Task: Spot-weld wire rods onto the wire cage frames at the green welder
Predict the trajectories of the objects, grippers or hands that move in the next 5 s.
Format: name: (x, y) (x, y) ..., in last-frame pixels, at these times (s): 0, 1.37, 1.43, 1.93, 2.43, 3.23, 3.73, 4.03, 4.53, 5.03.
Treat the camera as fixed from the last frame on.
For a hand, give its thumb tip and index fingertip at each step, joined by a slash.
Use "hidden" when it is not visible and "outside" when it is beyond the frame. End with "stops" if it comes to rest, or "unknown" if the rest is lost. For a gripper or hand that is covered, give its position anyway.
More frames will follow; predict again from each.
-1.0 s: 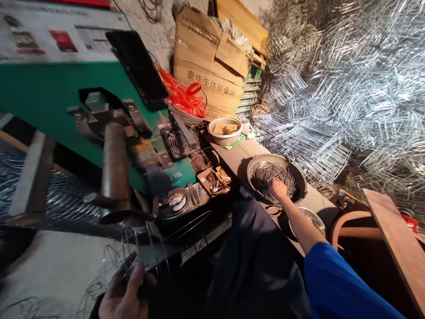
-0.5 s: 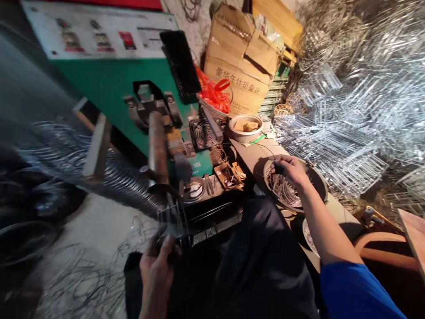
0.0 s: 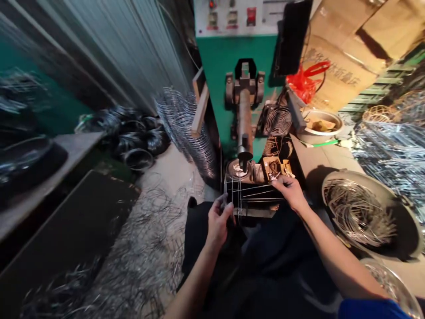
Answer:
wire cage frame: (251, 195) (248, 186) (248, 186) (249, 183) (249, 182) (248, 238) (246, 200) (249, 190) (249, 185) (249, 182)
left hand: (232, 204)/(227, 195) (233, 192)/(229, 184) (234, 191)/(229, 183) (235, 187)/(231, 180) (235, 185)/(231, 180) (215, 238)/(214, 208) (235, 223)/(228, 207) (241, 209)/(229, 191) (241, 202)/(229, 185) (242, 197)/(231, 181)
right hand: (273, 180)/(285, 189) (275, 173)/(285, 181) (275, 173)/(284, 181) (275, 170)/(283, 178) (276, 169)/(283, 177) (273, 223)/(271, 217) (278, 193)/(281, 199) (276, 177)/(286, 185) (272, 171)/(283, 178) (272, 168)/(283, 175)

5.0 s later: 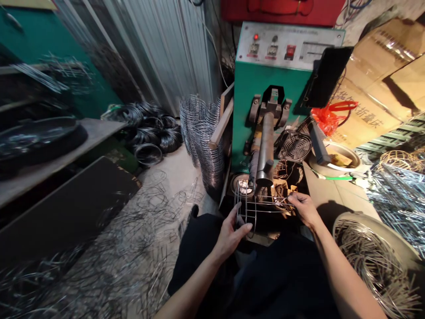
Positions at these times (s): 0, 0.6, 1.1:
right hand: (287, 197)/(297, 206) (293, 206)/(294, 213) (280, 202)/(285, 211)

